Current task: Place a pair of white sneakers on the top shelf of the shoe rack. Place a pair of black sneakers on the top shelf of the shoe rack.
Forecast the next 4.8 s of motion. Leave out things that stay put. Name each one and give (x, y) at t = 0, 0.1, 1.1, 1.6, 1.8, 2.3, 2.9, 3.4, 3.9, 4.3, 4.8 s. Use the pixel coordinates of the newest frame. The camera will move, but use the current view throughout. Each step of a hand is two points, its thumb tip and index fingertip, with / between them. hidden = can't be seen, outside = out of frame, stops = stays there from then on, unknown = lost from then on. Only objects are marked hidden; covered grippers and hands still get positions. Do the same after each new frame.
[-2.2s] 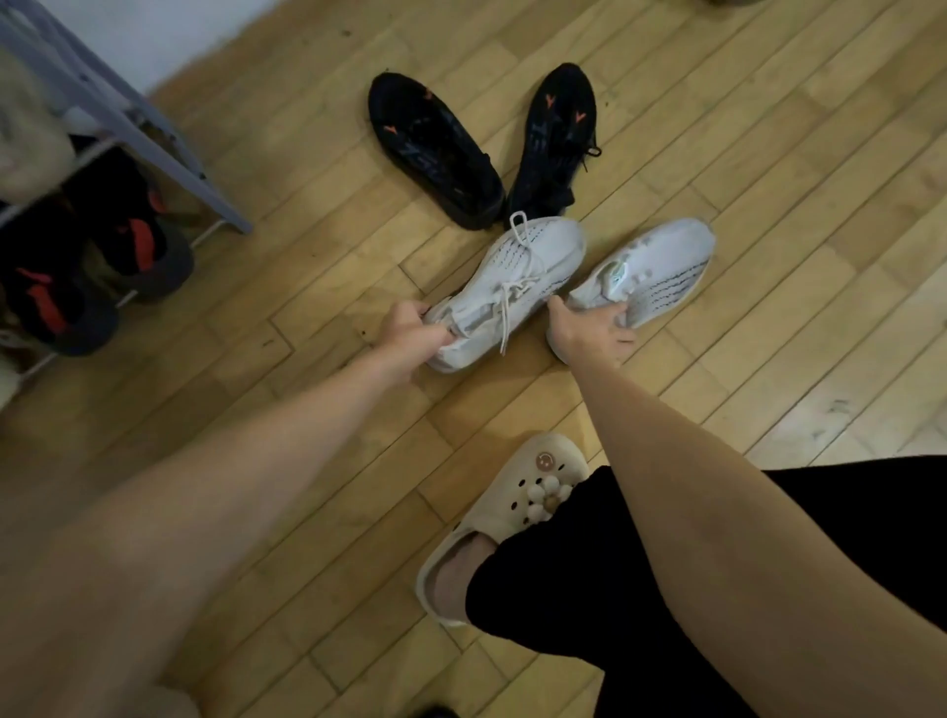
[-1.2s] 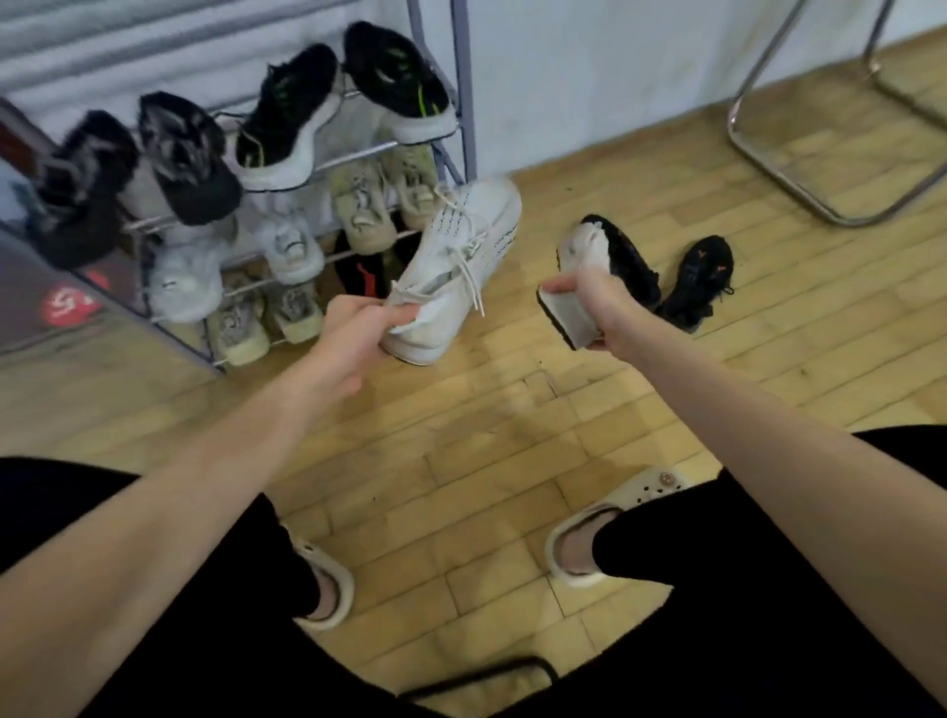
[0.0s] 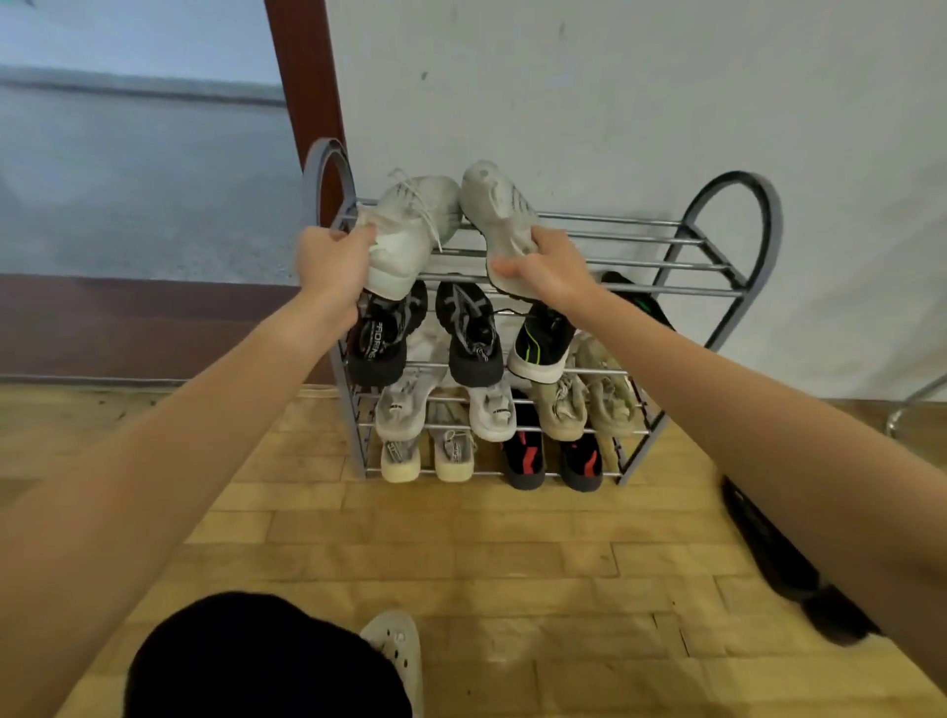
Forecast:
white sneaker with green heel tab: (500, 222) (499, 215) (517, 235) stops
black sneaker with orange marks: (769, 540) (769, 540) (769, 540) (769, 540) (769, 540) (768, 519) (741, 577) (726, 578) (698, 575) (711, 445) (623, 259)
black sneaker with orange marks: (843, 616) (843, 616) (843, 616) (843, 616) (843, 616) (868, 582) (825, 621) (807, 622) (811, 629) (898, 488) (793, 296)
left hand: (374, 232)/(367, 244) (374, 218)/(374, 231) (557, 424)/(550, 422) (747, 546)/(739, 533) (773, 571)/(770, 558) (819, 574)/(810, 554) (725, 608)/(716, 605) (739, 654)/(689, 577) (710, 598)/(650, 564) (720, 513)/(678, 465) (689, 313)/(608, 294)
right hand: (486, 264)/(510, 263) (490, 259)/(516, 254) (695, 474)/(702, 442) (867, 637)/(892, 623) (857, 654)/(869, 635) (837, 638)/(841, 606) (787, 667)/(805, 676) (766, 665)/(827, 650) (807, 599)/(805, 627) (900, 493)/(883, 500) (788, 328)/(791, 319)

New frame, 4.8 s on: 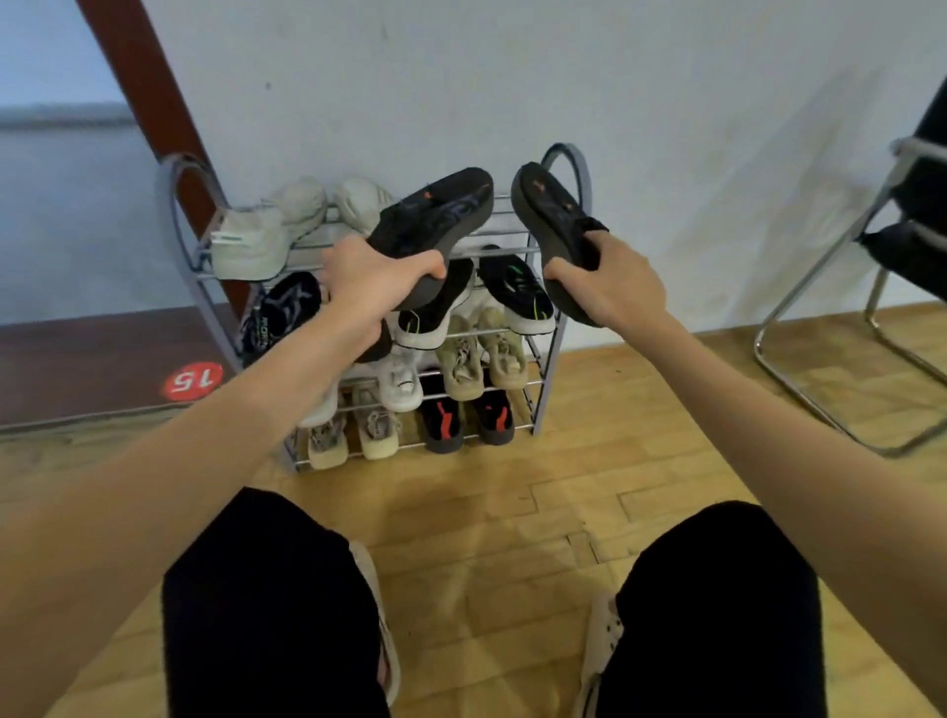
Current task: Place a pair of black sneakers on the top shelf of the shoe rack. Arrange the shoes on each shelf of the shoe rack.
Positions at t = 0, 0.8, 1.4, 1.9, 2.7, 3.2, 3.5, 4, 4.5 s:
white sneaker with green heel tab: (266, 232) (266, 232) (266, 232) (266, 232) (275, 224) (259, 223) (247, 215) (243, 217) (241, 237)
white sneaker with green heel tab: (364, 207) (364, 207) (364, 207) (364, 207) (369, 213) (354, 213) (308, 209) (303, 210) (305, 224)
black sneaker with orange marks: (429, 227) (455, 197) (476, 208) (479, 211) stops
black sneaker with orange marks: (559, 237) (528, 205) (531, 210) (528, 207) (547, 214) stops
black sneaker with grey lettering: (376, 343) (376, 343) (376, 343) (376, 343) (376, 343) (376, 343) (376, 343) (376, 343) (330, 308)
left hand: (456, 259)/(414, 255) (488, 206)/(453, 212) (515, 234)/(501, 229) (495, 236)/(493, 206) (251, 268)/(240, 217) (257, 269)/(243, 234) (254, 259)/(231, 216) (245, 265)/(220, 206) (290, 350)/(279, 314)
right hand: (548, 261)/(565, 256) (512, 227)/(543, 220) (541, 249)/(538, 228) (535, 248)/(535, 227) (381, 264)/(367, 219) (349, 262)/(353, 231) (292, 255)/(300, 221) (293, 268)/(292, 219) (364, 350)/(352, 310)

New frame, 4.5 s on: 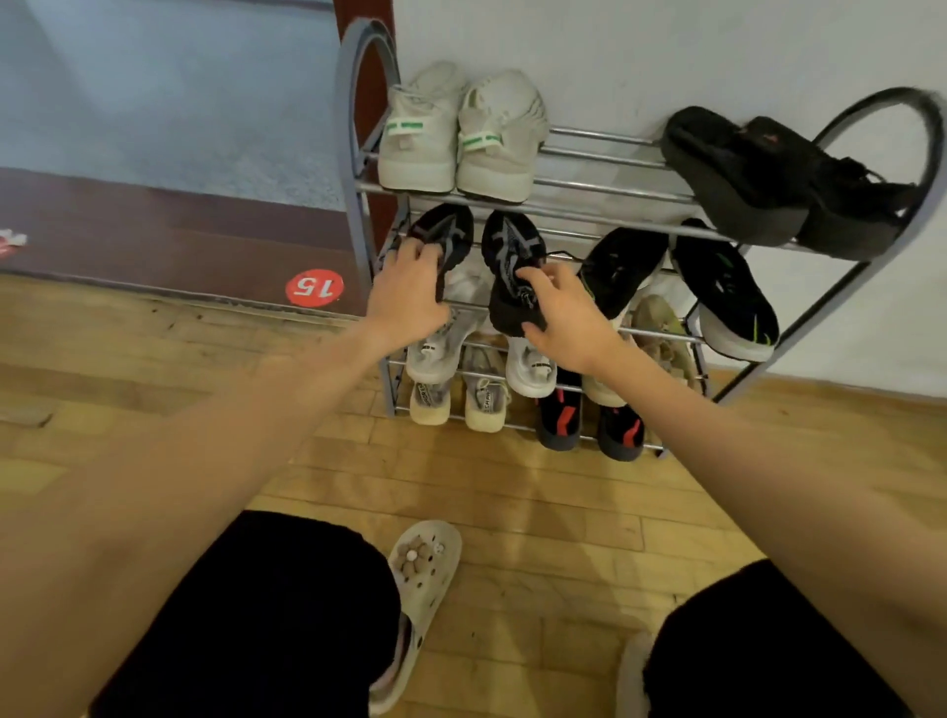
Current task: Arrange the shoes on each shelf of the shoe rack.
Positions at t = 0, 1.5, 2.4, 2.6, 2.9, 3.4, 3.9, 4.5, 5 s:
black sneaker with grey lettering: (436, 249) (430, 238) (417, 256) stops
black sneaker with grey lettering: (513, 271) (492, 258) (484, 265) stops
black sneaker with neon green stripes: (618, 271) (618, 271) (629, 276) (638, 276) (655, 273) (661, 273) (652, 294) stops
khaki lace-up sneaker: (604, 388) (604, 388) (604, 388) (604, 388) (604, 388) (604, 388) (604, 388) (611, 358) (626, 356)
khaki lace-up sneaker: (666, 340) (666, 340) (666, 340) (666, 340) (666, 340) (666, 340) (666, 340) (668, 363) (679, 367)
left hand: (439, 303)/(435, 255) (450, 281)/(457, 235) (582, 354)/(605, 295) (619, 357)/(627, 296) (667, 355)/(664, 292) (679, 357)/(681, 292) (643, 347)/(648, 326) (615, 407)/(612, 365) (637, 400)/(631, 381)
right hand: (525, 328)/(522, 271) (516, 298)/(518, 256) (727, 356)/(729, 309) (729, 356)/(735, 325) (715, 347)/(726, 319) (715, 349)/(721, 321) (711, 397)/(701, 381) (658, 399)/(669, 379) (675, 410)/(685, 388)

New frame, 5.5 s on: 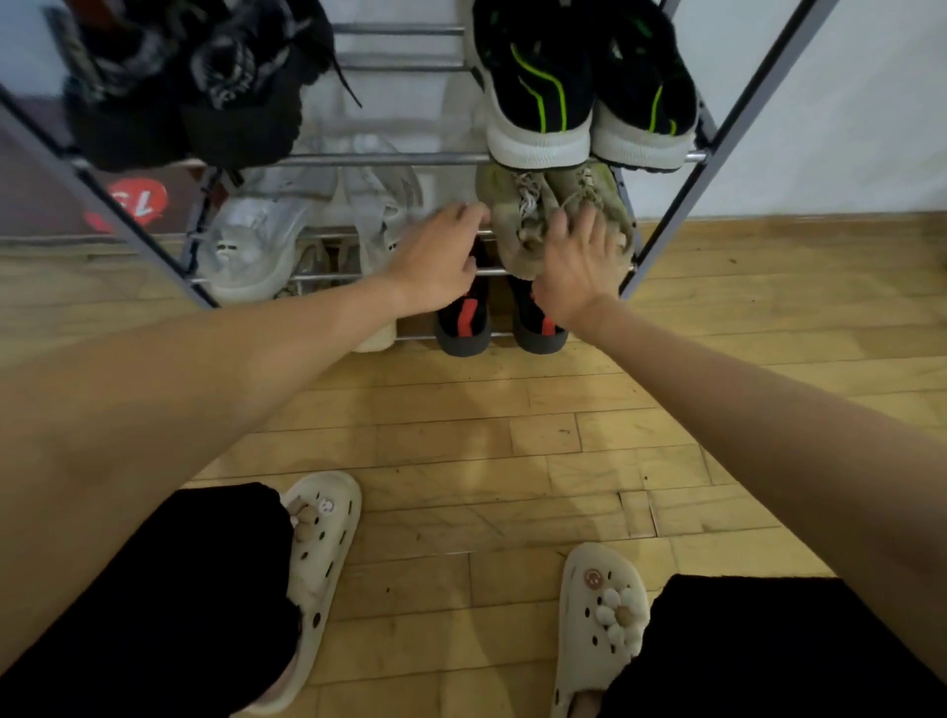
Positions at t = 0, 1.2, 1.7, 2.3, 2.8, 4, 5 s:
light grey sneaker: (259, 237) (259, 228) (239, 219) (214, 208) (224, 227) stops
light grey sneaker: (383, 207) (349, 218) (305, 213) (300, 223) (309, 221) stops
cream-soled knit sneaker: (306, 269) (306, 269) (306, 269) (306, 269) (277, 309) stops
cream-soled knit sneaker: (373, 335) (373, 335) (373, 335) (373, 335) (360, 313) (327, 311) (349, 292)
black shoe with red heel stripe: (463, 315) (463, 315) (463, 315) (463, 315) (463, 315) (463, 315) (470, 288)
left hand: (471, 254)/(484, 215) (256, 289)/(253, 250) (240, 279)/(231, 232) (223, 265)/(223, 215) (294, 345)/(293, 310) (326, 375)/(335, 350) (485, 339)/(475, 316)
right hand: (550, 277)/(562, 216) (338, 274)/(363, 253) (270, 265)/(297, 245) (326, 287)/(309, 231) (381, 360)/(375, 311) (422, 359)/(421, 347) (538, 337)/(561, 305)

